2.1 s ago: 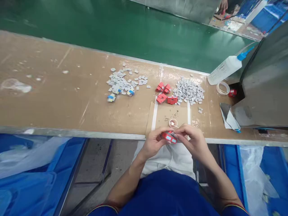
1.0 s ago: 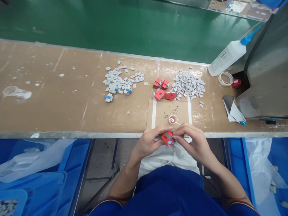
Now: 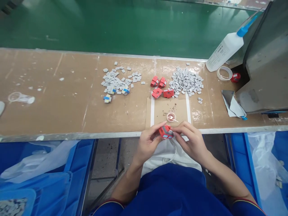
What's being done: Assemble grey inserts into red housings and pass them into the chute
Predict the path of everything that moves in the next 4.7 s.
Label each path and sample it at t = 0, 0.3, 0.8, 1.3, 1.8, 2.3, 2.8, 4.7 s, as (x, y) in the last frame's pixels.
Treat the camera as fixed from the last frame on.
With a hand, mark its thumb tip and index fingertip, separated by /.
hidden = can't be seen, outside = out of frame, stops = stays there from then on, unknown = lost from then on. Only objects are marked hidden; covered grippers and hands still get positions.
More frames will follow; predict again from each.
red plastic housing: (166, 132) (164, 133) (166, 137) (163, 134) (160, 134) (159, 134) (158, 138) hidden
red plastic housing: (157, 93) (157, 93) (157, 93) (157, 93) (157, 93) (157, 93) (157, 93) (154, 112)
left hand: (166, 135)/(167, 122) (166, 141)/(164, 122) (167, 142)/(172, 131) (165, 140)/(167, 127) (162, 141)/(163, 129) (162, 141)/(163, 128) (160, 144)/(162, 131) (157, 116)/(154, 106)
right hand: (175, 133)/(170, 133) (171, 137)/(168, 137) (171, 139)/(173, 145) (169, 137)/(167, 142) (165, 138)/(167, 143) (165, 139)/(167, 144) (163, 141)/(165, 147) (254, 125)/(254, 124)

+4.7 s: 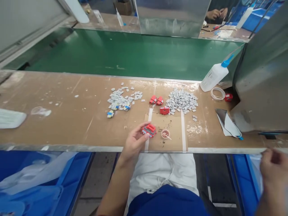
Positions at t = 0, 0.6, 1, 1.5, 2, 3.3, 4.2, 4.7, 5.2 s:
red plastic housing: (149, 130) (148, 143) (151, 144) (152, 144) (152, 143) (150, 143) (154, 146) (151, 147) (155, 145)
thin white applicator stick: (168, 137) (166, 135) (168, 132) (166, 139) (159, 141) (170, 135) stops
left hand: (151, 133)/(150, 123) (154, 148)/(153, 139) (156, 148)/(154, 140) (158, 148)/(156, 139) (157, 148)/(156, 139) (154, 148)/(153, 134) (160, 152)/(160, 138) (156, 151)/(159, 139) (157, 149)/(156, 136)
right hand: (252, 146)/(254, 146) (170, 135)/(166, 136) (171, 132)/(170, 133) (168, 140)/(167, 140) (162, 143)/(158, 143) (189, 120)/(190, 122) (162, 145)/(158, 146) (160, 150)/(152, 147) (163, 145)/(159, 146)

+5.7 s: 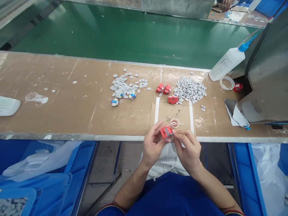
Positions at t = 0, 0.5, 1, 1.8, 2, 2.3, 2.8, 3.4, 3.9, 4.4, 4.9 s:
red plastic housing: (166, 132) (165, 133) (167, 137) (165, 137) (165, 136) (163, 138) (160, 150) (160, 156) (207, 147) hidden hidden
red plastic housing: (160, 89) (160, 89) (160, 89) (160, 89) (160, 89) (160, 89) (160, 89) (160, 89) (160, 89) (156, 89) (156, 110)
left hand: (171, 138)/(166, 122) (169, 139)/(167, 127) (169, 143)/(171, 131) (167, 143)/(167, 132) (167, 144)/(167, 132) (165, 147)/(165, 133) (162, 157)/(164, 143) (163, 166)/(165, 148) (173, 122)/(175, 108) (163, 92)/(158, 88) (152, 109)/(155, 105)
right hand: (175, 136)/(171, 136) (173, 138)/(168, 139) (174, 141)/(170, 142) (170, 141)/(170, 146) (170, 141)/(169, 146) (167, 143)/(169, 147) (166, 155)/(165, 159) (167, 163)/(168, 168) (213, 156)/(215, 162) outside (261, 132)/(255, 128)

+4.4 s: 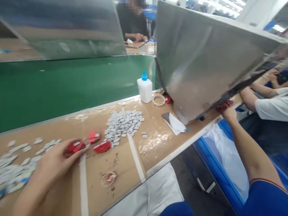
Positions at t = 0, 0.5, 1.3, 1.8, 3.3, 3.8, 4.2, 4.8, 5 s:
red plastic housing: (76, 147) (64, 190) (92, 212) (100, 203) (77, 211) outside outside stops
thin white applicator stick: (112, 178) (112, 178) (111, 176) (106, 192) (115, 179) stops
small grey insert: hidden hidden hidden hidden hidden (126, 141) outside outside outside
left hand: (88, 146)/(81, 144) (37, 206)/(63, 181) (95, 215)/(96, 197) (100, 207)/(100, 195) outside/(79, 194) outside/(76, 202) outside/(88, 201) outside/(85, 202) outside/(81, 206)
right hand: (218, 106)/(221, 108) (192, 135)/(191, 131) (111, 177)/(113, 179) (104, 194)/(109, 192) (138, 132)/(140, 133) (127, 142)/(127, 144) outside outside outside

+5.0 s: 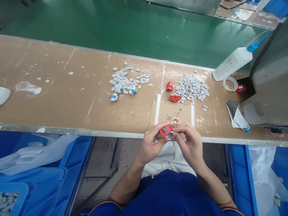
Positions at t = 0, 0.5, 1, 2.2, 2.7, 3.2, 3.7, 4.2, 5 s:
red plastic housing: (166, 132) (166, 132) (164, 131) (166, 141) (167, 142) (167, 146) (166, 144) (164, 142) (163, 139)
left hand: (170, 138)/(171, 123) (170, 139)/(171, 123) (169, 138)/(170, 124) (165, 148)/(170, 132) (167, 148)/(172, 136) (166, 152)/(173, 140) (166, 151)/(170, 138) (165, 150)/(167, 133) (164, 146)/(165, 134)
right hand: (174, 132)/(173, 133) (175, 132)/(173, 135) (173, 131)/(171, 135) (170, 146)/(174, 150) (173, 146)/(171, 151) (173, 149)/(174, 156) (171, 149)/(172, 154) (172, 149)/(168, 151) (167, 144)/(168, 149)

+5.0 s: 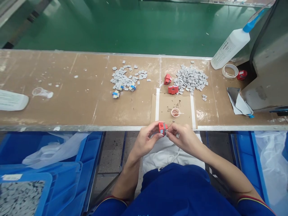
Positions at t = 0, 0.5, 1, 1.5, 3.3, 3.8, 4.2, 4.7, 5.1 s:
red plastic housing: (163, 128) (163, 132) (162, 131) (158, 136) hidden hidden hidden hidden hidden
red plastic housing: (167, 79) (167, 79) (167, 79) (167, 79) hidden (155, 100) (158, 114) (166, 119) (161, 118)
left hand: (165, 134)/(165, 123) (162, 131)/(166, 127) (165, 135)/(166, 128) (159, 142)/(160, 131) unknown
right hand: (167, 133)/(168, 137) (163, 136)/(166, 137) (165, 136)/(168, 137) (164, 145)/(162, 143) outside unknown

